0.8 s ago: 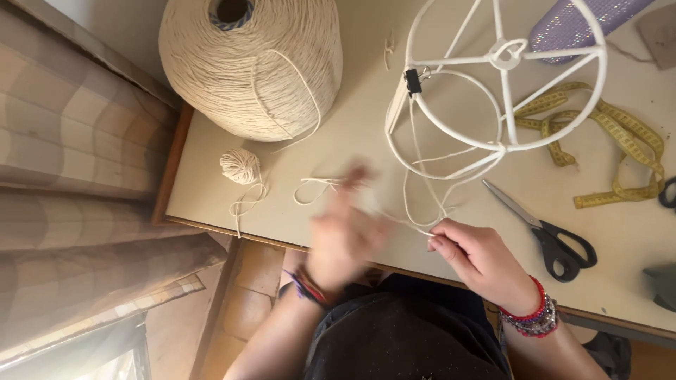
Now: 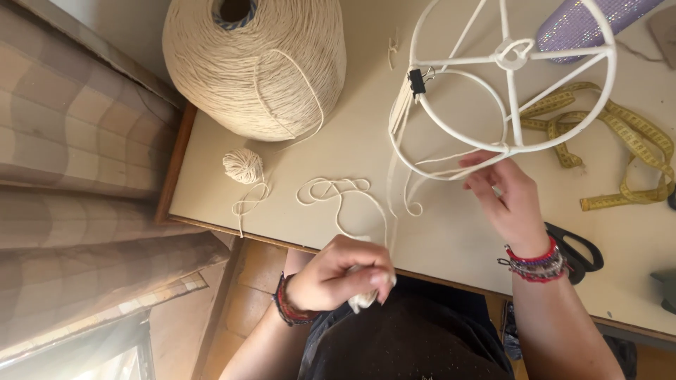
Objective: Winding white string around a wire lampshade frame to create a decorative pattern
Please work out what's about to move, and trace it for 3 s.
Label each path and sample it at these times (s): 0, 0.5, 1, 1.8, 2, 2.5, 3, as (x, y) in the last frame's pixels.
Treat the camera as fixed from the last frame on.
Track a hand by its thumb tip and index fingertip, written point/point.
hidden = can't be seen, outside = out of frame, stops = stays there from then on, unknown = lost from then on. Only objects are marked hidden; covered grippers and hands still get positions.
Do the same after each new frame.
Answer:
white wire lampshade frame: (486, 84) (486, 84) (486, 84) (493, 75) (495, 70) (492, 90) (461, 146)
small ball of white string: (367, 291) (328, 268) (324, 255) (351, 213) (373, 194) (432, 143) (432, 143)
left hand: (389, 272)/(381, 298) (327, 235)/(341, 263) (323, 225)/(333, 239) (371, 237)/(375, 216) (398, 195)/(420, 178) (414, 213)/(394, 161) (380, 236)/(356, 185)
right hand: (472, 175)/(466, 165) (421, 217)/(411, 196) (419, 210)/(413, 204) (485, 141)/(468, 159) (485, 139)/(479, 159) (484, 161)/(469, 177) (429, 224)/(421, 225)

